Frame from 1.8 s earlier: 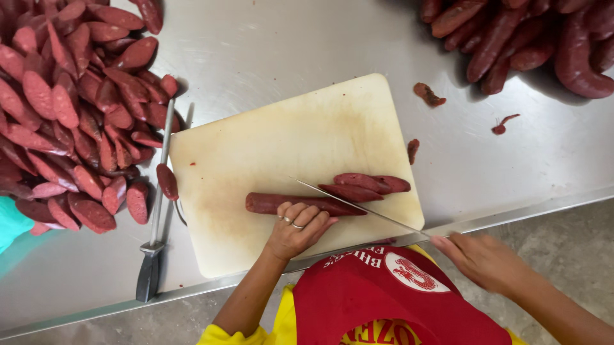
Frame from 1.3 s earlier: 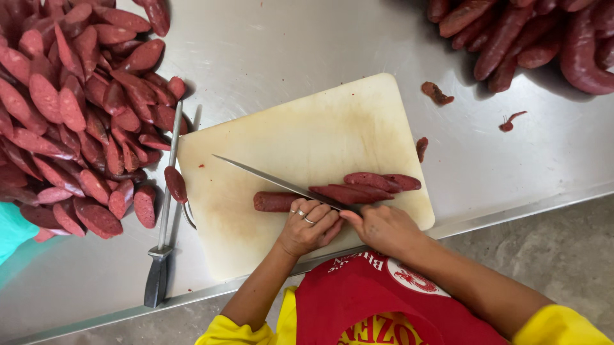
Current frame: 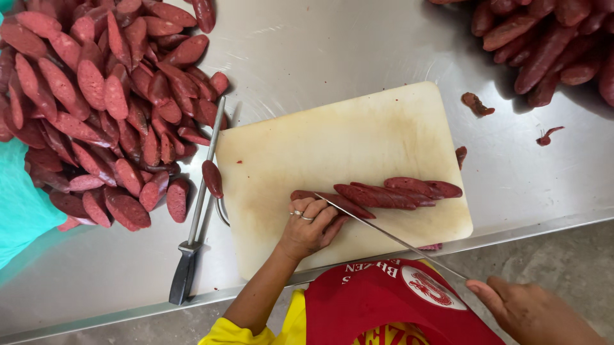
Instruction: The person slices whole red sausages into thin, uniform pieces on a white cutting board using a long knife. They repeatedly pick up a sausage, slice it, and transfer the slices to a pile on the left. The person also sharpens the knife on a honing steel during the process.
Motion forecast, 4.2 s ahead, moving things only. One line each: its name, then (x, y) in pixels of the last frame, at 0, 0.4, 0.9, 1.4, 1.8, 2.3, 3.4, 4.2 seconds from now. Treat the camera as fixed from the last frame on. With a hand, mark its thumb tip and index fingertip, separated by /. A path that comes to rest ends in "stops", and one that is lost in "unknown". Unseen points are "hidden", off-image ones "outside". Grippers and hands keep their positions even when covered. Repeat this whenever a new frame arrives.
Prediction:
long knife with wooden handle: (422, 254) (322, 192) (385, 242) (395, 241) (374, 242) (395, 237) (309, 206) (486, 165)
red sausage, cut into slices: (350, 199) (354, 195) (357, 199) (361, 196) (361, 198) (377, 196) (209, 155) hidden
left hand: (343, 218)/(337, 210) (330, 218)/(334, 208) (327, 219)/(324, 209) (312, 217)/(309, 207) (314, 219)/(310, 209) (312, 228)/(306, 224) (242, 164)/(164, 161) (151, 28)/(99, 25)
right hand: (474, 286)/(487, 294) (361, 217)/(384, 231) (435, 272)/(443, 276) (455, 280)/(437, 258) (420, 271)/(430, 277) (441, 248)/(459, 269) (337, 202)/(355, 241) (517, 212)/(487, 236)

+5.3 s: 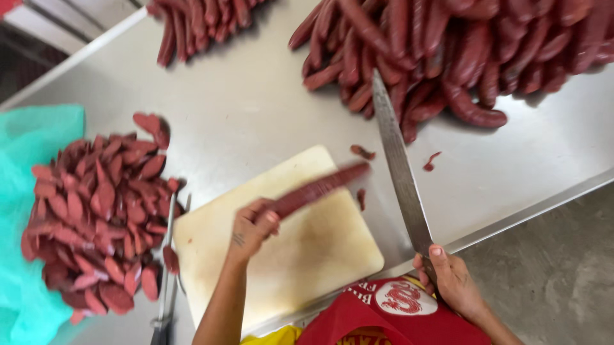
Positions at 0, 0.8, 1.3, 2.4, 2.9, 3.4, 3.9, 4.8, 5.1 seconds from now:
long knife with wooden handle: (408, 196) (379, 245) (375, 278) (397, 281) (312, 252) (367, 289) (351, 273) (362, 294) (309, 268)
red sausage, cut into slices: (309, 194) (300, 260) (298, 259) (290, 258) (286, 254) (284, 254) (280, 253) (282, 251) (278, 248)
left hand: (278, 212)/(280, 207) (341, 273)/(327, 251) (333, 272)/(326, 263) (331, 266)/(323, 265) (325, 266)/(321, 263) (309, 266)/(304, 264) (290, 266)/(284, 264) (281, 267)/(272, 261) (278, 265)/(269, 258)
right hand: (436, 246)/(418, 267) (423, 275)/(429, 289) (419, 294)/(433, 304) (443, 299)/(469, 322) (344, 269)/(369, 278) (408, 309)/(434, 328) (387, 292)/(412, 305) (410, 335)/(406, 317) (339, 289)/(362, 307)

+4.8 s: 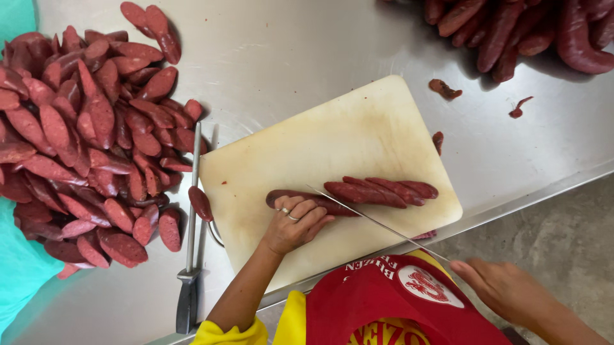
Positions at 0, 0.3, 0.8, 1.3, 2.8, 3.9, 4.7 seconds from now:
long knife with wooden handle: (405, 239) (353, 215) (401, 245) (292, 194) (343, 227) (434, 232) (264, 191)
red sausage, cut into slices: (331, 200) (326, 197) (330, 197) (328, 194) (349, 189) (352, 199) (27, 232)
left hand: (329, 217)/(322, 213) (326, 216)/(319, 209) (315, 218)/(307, 213) (301, 216)/(301, 209) (296, 209)/(291, 201) (376, 200)/(315, 187) (77, 174)/(18, 190)
right hand: (467, 279)/(454, 259) (396, 239)/(415, 253) (462, 297)/(444, 261) (335, 220)/(361, 237) (385, 275)/(379, 246) (456, 225)/(469, 261) (282, 206)/(310, 217)

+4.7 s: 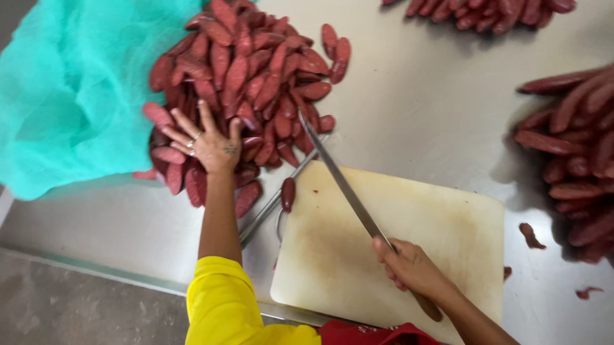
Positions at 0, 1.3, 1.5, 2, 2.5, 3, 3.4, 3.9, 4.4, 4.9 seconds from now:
long knife with wooden handle: (365, 218) outside (592, 318) outside outside outside outside outside (414, 264) outside
red sausage, cut into slices: hidden outside (532, 231) (424, 269) (416, 262) (420, 263) (412, 262) (411, 258) (400, 255) (391, 250)
left hand: (239, 119)/(202, 102) (613, 126)/(573, 136) (501, 240)/(488, 213) (428, 294)/(449, 283) (457, 307)/(465, 304) (458, 307)/(461, 302) (454, 306)/(461, 299) (441, 298)/(447, 292) (431, 295)/(440, 289) (417, 282)/(417, 271)
right hand: (375, 237)/(384, 262) outside outside outside outside outside outside outside (449, 307)/(456, 327) outside

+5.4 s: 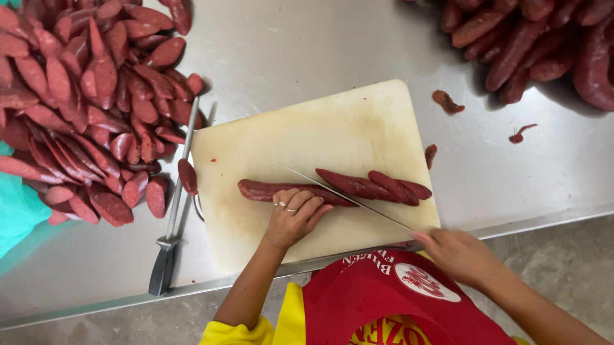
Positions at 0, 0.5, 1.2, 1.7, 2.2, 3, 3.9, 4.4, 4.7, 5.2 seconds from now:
long knife with wooden handle: (376, 212) (345, 203) (402, 237) (328, 195) (364, 224) (406, 241) (400, 237) (311, 195) (350, 209) (443, 202)
red sausage, cut into slices: (309, 193) (299, 192) (304, 189) (307, 190) (307, 187) (339, 182) (343, 180) (342, 179) (347, 176) (370, 192)
left hand: (332, 206)/(324, 202) (326, 206)/(314, 200) (313, 202)/(299, 193) (302, 200)/(290, 194) (299, 199)/(288, 192) (323, 205)/(316, 197) (312, 200)/(303, 194) (311, 200)/(304, 194) (305, 205)/(299, 201) (338, 165)/(332, 155)
right hand: (417, 236)/(424, 239) (386, 223)/(408, 238) (453, 263)/(475, 285) (375, 224)/(372, 214) (409, 250)/(423, 255) (465, 282)/(481, 287) (467, 299)/(447, 258) (345, 214)/(370, 233) (394, 223)/(423, 248) (483, 219)/(488, 261)

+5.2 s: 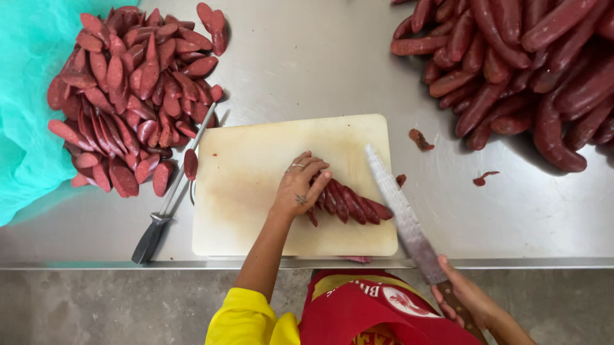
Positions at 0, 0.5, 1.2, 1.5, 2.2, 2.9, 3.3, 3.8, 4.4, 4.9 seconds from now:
long knife with wooden handle: (413, 235) (356, 231) (323, 173) (389, 217) (468, 219) (481, 212) (406, 202) (409, 219) (397, 231) (427, 255)
red sausage, cut into slices: (343, 201) (293, 177) (109, 45) hidden hidden hidden hidden hidden hidden hidden
whole red sausage: hidden hidden hidden hidden outside (386, 68) (327, 184) (331, 188) (323, 185) (324, 186)
left hand: (321, 171)/(320, 164) (317, 184)/(272, 164) (152, 40)/(111, 18) (159, 42)/(123, 34) outside (391, 73)/(382, 69) (318, 194)/(317, 173) (371, 216)/(369, 191) (372, 216)/(370, 209) (363, 215)/(361, 209)
right hand: (445, 258)/(443, 300) (370, 223)/(382, 261) (343, 196)/(342, 225) (407, 250)/(396, 267) (468, 261)/(437, 269) (489, 267)/(453, 272) (437, 246)/(431, 259) (449, 252)/(450, 269) (438, 252)/(453, 278) (479, 286)/(486, 303)

